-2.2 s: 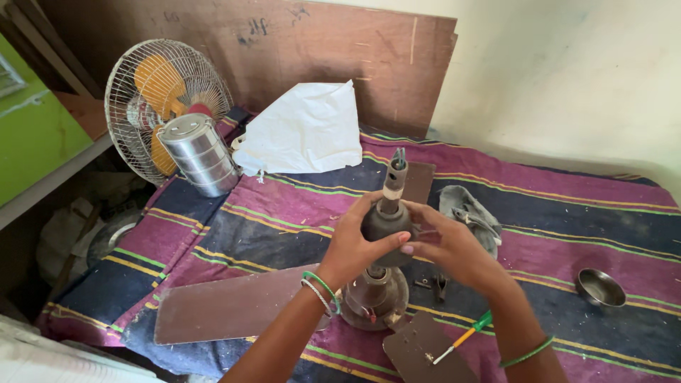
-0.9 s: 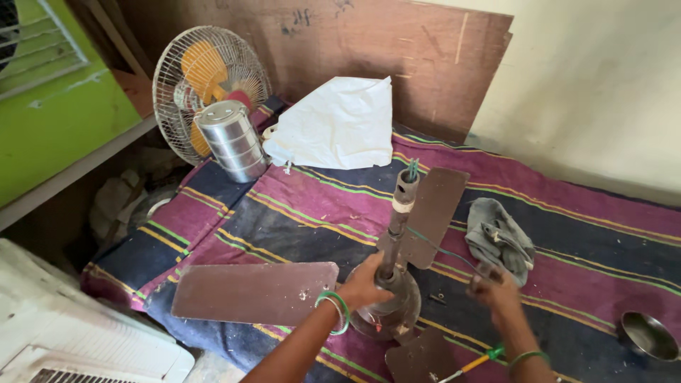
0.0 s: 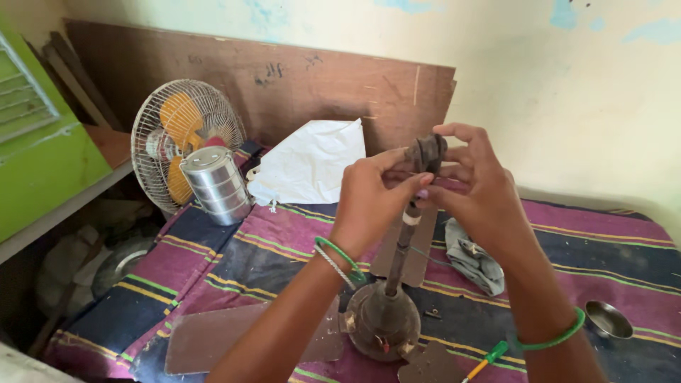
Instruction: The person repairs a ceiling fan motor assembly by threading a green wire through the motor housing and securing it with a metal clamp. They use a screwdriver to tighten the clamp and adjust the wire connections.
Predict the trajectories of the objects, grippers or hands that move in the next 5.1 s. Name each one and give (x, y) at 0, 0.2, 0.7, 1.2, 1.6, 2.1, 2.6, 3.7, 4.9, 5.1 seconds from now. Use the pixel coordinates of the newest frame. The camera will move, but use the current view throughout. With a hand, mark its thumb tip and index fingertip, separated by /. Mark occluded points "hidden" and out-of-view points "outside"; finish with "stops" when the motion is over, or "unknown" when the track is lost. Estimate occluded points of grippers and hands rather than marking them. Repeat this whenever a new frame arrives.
metal shackle clamp: (426, 156) (419, 161) (417, 166) (410, 172) (419, 172) (421, 178) (423, 182) (431, 186) (427, 180) (425, 179)
metal fan downrod: (403, 245) (403, 245) (403, 245) (403, 245) (408, 247) (406, 247) (406, 247) (405, 254) stops
green wire: (424, 253) (424, 253) (424, 253) (424, 253) (424, 253) (424, 253) hidden (401, 186) (399, 185) (394, 186)
left hand: (430, 180)/(427, 157) (413, 175)/(414, 147) (411, 181)/(409, 150) (417, 187)/(403, 184) (420, 190)/(417, 194) (418, 204)/(418, 191) (417, 208)/(418, 195) (421, 220)/(410, 191) (425, 213)/(414, 193) (424, 210)/(411, 191)
right hand: (423, 187)/(440, 130) (424, 193)/(431, 134) (428, 187)/(430, 144) (427, 180)/(422, 148) (433, 178)/(427, 149) (435, 180)/(428, 155) (436, 185)/(431, 170) (433, 217)/(428, 192) (434, 270)/(430, 269) (430, 294)/(425, 288)

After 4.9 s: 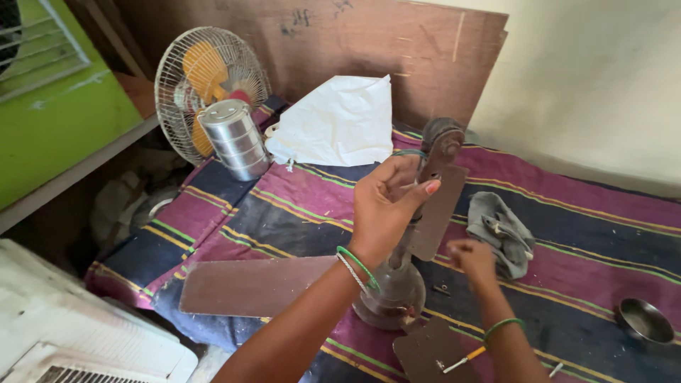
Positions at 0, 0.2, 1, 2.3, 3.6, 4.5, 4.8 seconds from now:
small metal bolt: (441, 290) (441, 290) (467, 214) (451, 197) (431, 192) (422, 193) (422, 192)
green wire: (411, 152) (410, 151) (419, 145) (402, 159) (398, 161) (388, 156) (389, 157)
right hand: (450, 246)/(446, 244) (444, 269)/(439, 262) (466, 218)/(467, 209) (457, 207)/(472, 191) (432, 193)/(442, 191) (431, 194)/(444, 181) (429, 194)/(447, 185)

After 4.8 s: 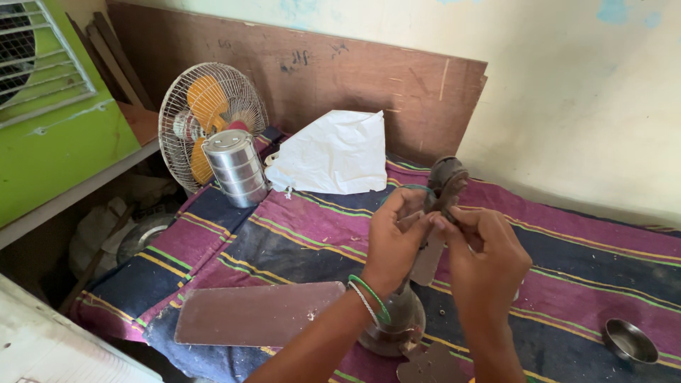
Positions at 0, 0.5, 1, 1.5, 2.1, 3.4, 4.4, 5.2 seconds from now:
metal shackle clamp: (447, 183) (448, 184) (447, 185) (447, 185) (445, 186) (432, 182) (449, 182) (446, 182)
metal fan downrod: (416, 253) (416, 255) (416, 255) (418, 254) (416, 256) (411, 258) (414, 265) (416, 270)
green wire: (412, 186) (412, 188) (411, 189) (410, 189) (406, 190) (398, 185) (417, 184) (407, 186)
right hand: (442, 219)/(457, 211) (443, 222)/(455, 214) (441, 214)/(454, 226) (439, 225)/(456, 213) (444, 221)/(458, 214) (434, 213)/(443, 215) (449, 224)/(457, 215) (464, 211)/(455, 215)

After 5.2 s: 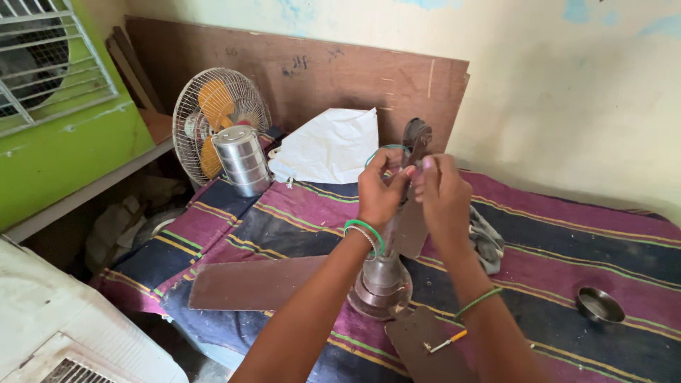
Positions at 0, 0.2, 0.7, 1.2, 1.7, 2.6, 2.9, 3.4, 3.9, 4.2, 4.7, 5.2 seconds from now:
left hand: (413, 169)/(406, 156) (412, 171)/(406, 160) (411, 172)/(403, 159) (410, 173)/(403, 159) (412, 174)/(403, 159) (411, 174)/(402, 156) (409, 175)/(402, 156) (409, 181)/(402, 158) (408, 182)/(403, 163) (408, 181)/(404, 161) (408, 181)/(406, 162) (400, 176)/(405, 158)
right hand: (427, 161)/(423, 166) (421, 175)/(426, 164) (417, 169)/(425, 174) (426, 173)/(431, 169) (421, 168)/(426, 177) (415, 164)/(423, 171) (422, 163)/(415, 182) (411, 177)/(414, 152) (408, 176)/(418, 164) (403, 179)/(429, 156) (408, 176)/(418, 173) (397, 174)/(415, 154)

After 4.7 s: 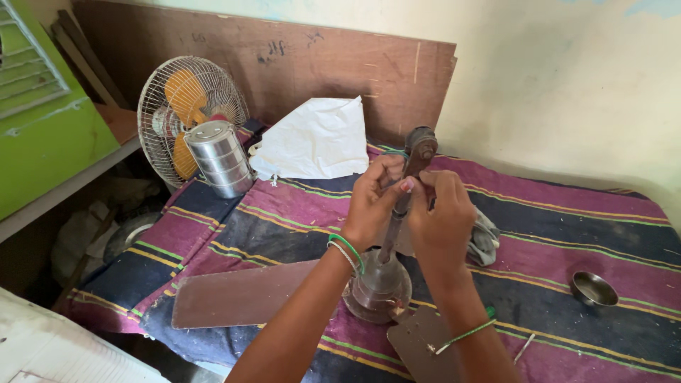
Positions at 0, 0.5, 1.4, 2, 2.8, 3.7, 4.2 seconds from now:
metal shackle clamp: (419, 152) (412, 152) (405, 149) (405, 150) (412, 140) (412, 134) (413, 132)
metal fan downrod: (395, 224) (392, 224) (389, 221) (390, 223) (403, 199) (403, 191) (398, 198)
small metal nut: (427, 279) (427, 279) (427, 279) (427, 279) (427, 279) (443, 220) (455, 175)
green wire: (394, 152) (393, 148) (436, 192) stops
left hand: (410, 184)/(406, 163) (401, 179)/(405, 158) (413, 167)/(406, 153) (409, 175)/(400, 145) (416, 166)/(401, 142) (416, 157)/(399, 136) (416, 157)/(408, 134)
right hand: (413, 182)/(424, 178) (401, 180)/(418, 156) (417, 169)/(420, 165) (419, 172)/(424, 160) (442, 193)/(443, 204) (421, 298)/(420, 288) (459, 183)/(465, 171)

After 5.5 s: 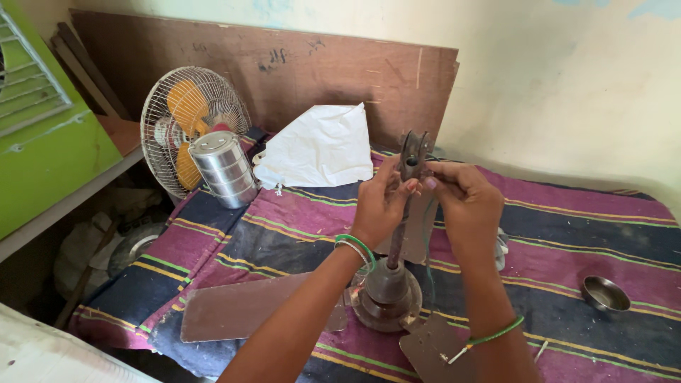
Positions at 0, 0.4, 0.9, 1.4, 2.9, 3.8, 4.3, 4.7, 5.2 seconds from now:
right hand: (429, 179)/(432, 162) (433, 174)/(432, 166) (439, 157)/(426, 190) (424, 183)/(432, 168) (436, 157)/(431, 180) (434, 165)/(432, 188) (425, 185)/(433, 172) (432, 173)/(434, 177) (425, 183)/(431, 171)

